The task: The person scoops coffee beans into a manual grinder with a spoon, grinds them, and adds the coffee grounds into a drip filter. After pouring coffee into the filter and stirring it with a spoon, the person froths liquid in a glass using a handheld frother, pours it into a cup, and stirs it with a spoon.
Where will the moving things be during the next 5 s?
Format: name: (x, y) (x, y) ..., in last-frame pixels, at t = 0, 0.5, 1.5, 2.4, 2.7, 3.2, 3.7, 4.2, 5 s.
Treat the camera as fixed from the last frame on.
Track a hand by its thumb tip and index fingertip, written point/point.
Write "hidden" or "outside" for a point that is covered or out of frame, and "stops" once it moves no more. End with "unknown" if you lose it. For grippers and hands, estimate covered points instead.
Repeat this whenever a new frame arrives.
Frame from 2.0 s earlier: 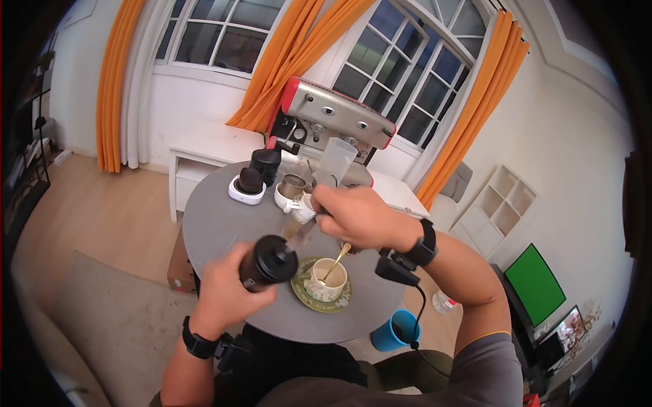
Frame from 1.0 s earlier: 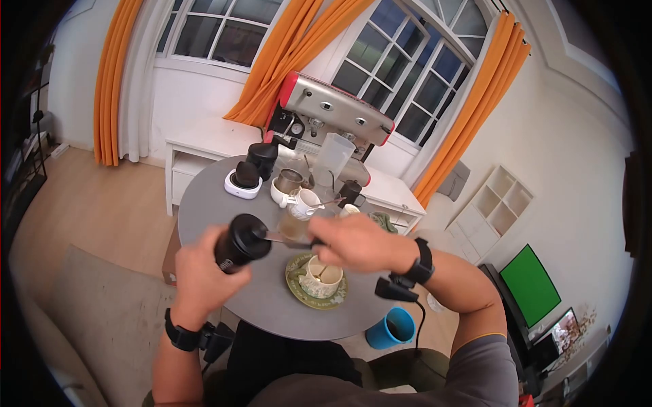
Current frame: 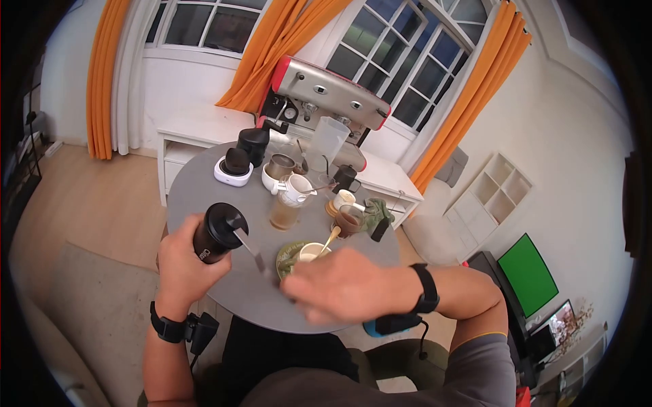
black manual coffee grinder with metal crank: (220, 232) (298, 289) (290, 282) (295, 286) (230, 236) (233, 238) (236, 239) (242, 243) (253, 249)
left hand: (230, 254)/(215, 224) (290, 304)/(286, 268) (286, 300)/(281, 265) (291, 306)/(286, 268) (240, 261)/(226, 230) (302, 305)/(296, 271) (243, 262)/(230, 229) (281, 301)/(282, 272) (247, 266)/(241, 238)
right hand: (306, 306)/(298, 289) (289, 199)/(288, 181) (309, 204)/(311, 189) (296, 197)/(293, 180) (315, 253)/(316, 236) (256, 301)/(246, 278) (322, 261)/(324, 243) (258, 336)/(253, 316) (302, 349)/(293, 332)

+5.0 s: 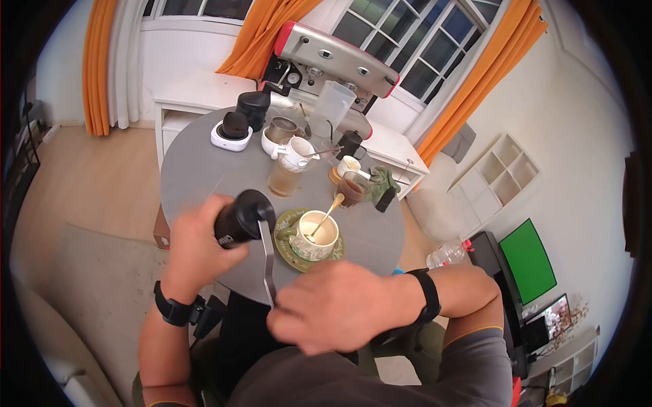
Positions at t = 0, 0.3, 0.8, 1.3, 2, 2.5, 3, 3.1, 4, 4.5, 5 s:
black manual coffee grinder with metal crank: (244, 218) (234, 212) (218, 203) (225, 207) (237, 213) (312, 283) (219, 204) (243, 217) (250, 223) (294, 251) (284, 255)
left hand: (240, 237)/(232, 205) (280, 281)/(279, 249) (228, 231)/(213, 192) (290, 275)/(283, 242) (243, 236)/(228, 204) (296, 293)/(300, 257) (227, 228)/(213, 193) (244, 241)/(232, 207) (253, 250)/(242, 210) (283, 266)/(275, 233) (280, 270)/(270, 228)
right hand: (298, 333)/(288, 314) (233, 308)/(224, 279) (317, 232)/(319, 216) (234, 310)/(222, 280) (313, 327)/(304, 309) (261, 196)/(260, 167) (313, 291)/(305, 276) (301, 342)/(287, 322) (331, 211)/(333, 195) (266, 357)/(263, 335) (318, 163)/(320, 144)

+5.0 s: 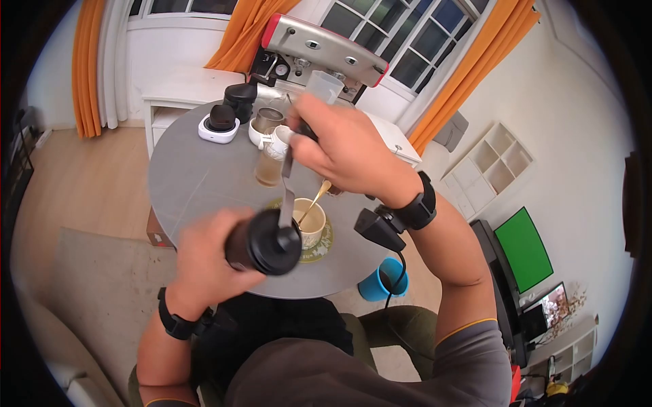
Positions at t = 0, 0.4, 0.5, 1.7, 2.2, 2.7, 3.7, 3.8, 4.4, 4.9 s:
black manual coffee grinder with metal crank: (264, 242) (219, 202) (256, 231) (276, 246) (281, 262) (220, 200) (264, 242) (248, 227) (259, 236) (268, 243)
left hand: (262, 258)/(250, 215) (218, 221)/(205, 187) (247, 246)/(239, 212) (267, 259)/(261, 228) (283, 280)/(271, 236) (224, 224)/(210, 192) (266, 266)/(257, 219) (250, 252)/(238, 206) (296, 286)/(295, 257) (266, 265)/(259, 221)
right hand: (296, 146)/(297, 128) (289, 324)/(284, 301) (262, 353)/(251, 332) (242, 360)/(234, 336) (275, 147)/(278, 129) (286, 302)/(289, 290) (305, 156)/(320, 146) (313, 171)/(327, 162) (254, 311)/(246, 287) (326, 179)/(333, 166)

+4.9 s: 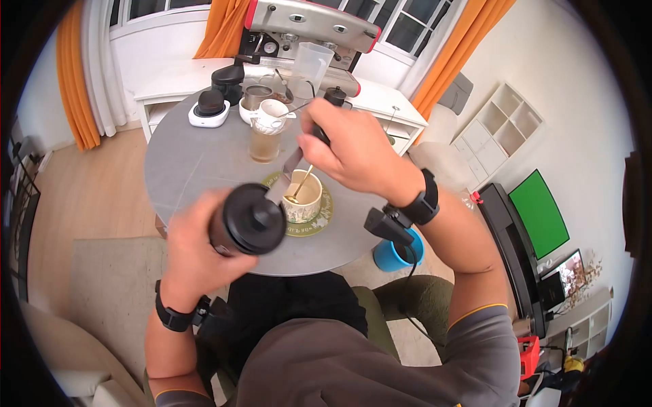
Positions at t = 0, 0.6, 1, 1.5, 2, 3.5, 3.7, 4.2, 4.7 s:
black manual coffee grinder with metal crank: (249, 220) (277, 231) (259, 245) (170, 181) hidden (176, 174) (231, 198) (230, 219) (231, 201)
left hand: (251, 243)/(237, 198) (269, 252)/(258, 213) (267, 260)/(250, 214) (187, 205)/(171, 175) (256, 233)/(248, 200) (187, 199)/(170, 168) (230, 224)/(219, 189) (240, 231)/(221, 194) (228, 223)/(218, 189)
right hand: (304, 144)/(311, 131) (229, 341)/(230, 318) (199, 137)/(193, 109) (276, 244)/(267, 221) (183, 213)/(174, 181) (268, 226)/(258, 204) (241, 300)/(229, 280) (233, 119)/(237, 96) (252, 308)/(239, 288)

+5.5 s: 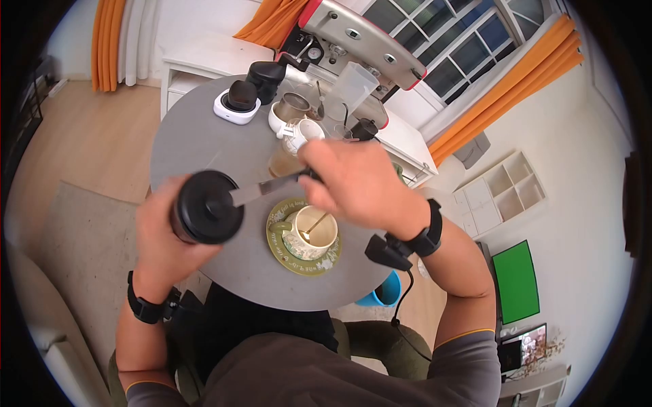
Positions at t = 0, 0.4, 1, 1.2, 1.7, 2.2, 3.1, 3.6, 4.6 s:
black manual coffee grinder with metal crank: (207, 208) (242, 221) (285, 289) (251, 261) (257, 235) (293, 298) (305, 274) (275, 283) (311, 309)
left hand: (217, 227)/(204, 187) (232, 240)/(227, 202) (273, 291)/(270, 256) (252, 267)/(240, 225) (243, 249)/(240, 214) (281, 298)/(286, 262) (271, 287)/(276, 259) (270, 283)/(270, 245) (277, 280)/(276, 252)
right hand: (304, 185)/(317, 163) (277, 346)/(271, 330) (254, 188)/(257, 159) (314, 169)/(323, 145) (275, 361)/(269, 342) (279, 199)/(286, 174) (238, 365)/(232, 344) (325, 173)/(336, 152) (238, 273)/(237, 238)

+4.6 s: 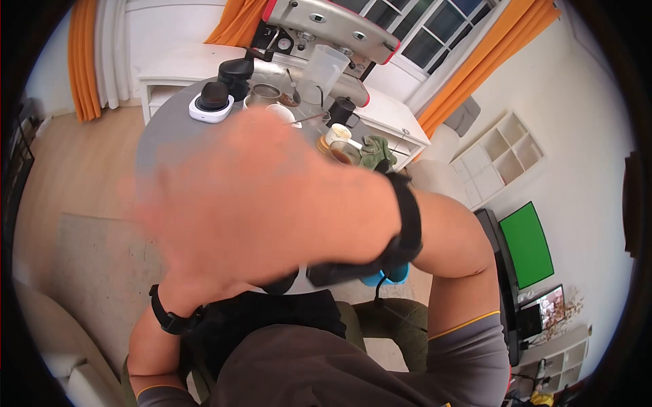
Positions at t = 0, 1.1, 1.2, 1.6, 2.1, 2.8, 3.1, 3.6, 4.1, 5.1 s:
black manual coffee grinder with metal crank: (280, 283) (285, 240) (277, 243) (244, 252) (215, 209) (255, 271) (193, 207) (223, 213) (218, 217) (206, 226)
left hand: (254, 261)/(247, 231) (257, 264)/(252, 229) (262, 270)/(256, 235) (249, 257)/(234, 223) (213, 233)/(203, 194) (258, 279)/(247, 238) (209, 233)/(190, 189) (217, 231)/(207, 196) (252, 288)/(257, 249) (222, 237)/(201, 202)
right hand: (190, 245)/(184, 211) (213, 335)/(215, 310) (206, 298)/(201, 266) (275, 146)/(282, 125) (261, 327)/(260, 315) (255, 144)/(263, 120) (286, 187)/(293, 166) (249, 336)/(245, 320) (201, 301)/(197, 264) (285, 165)/(292, 144)

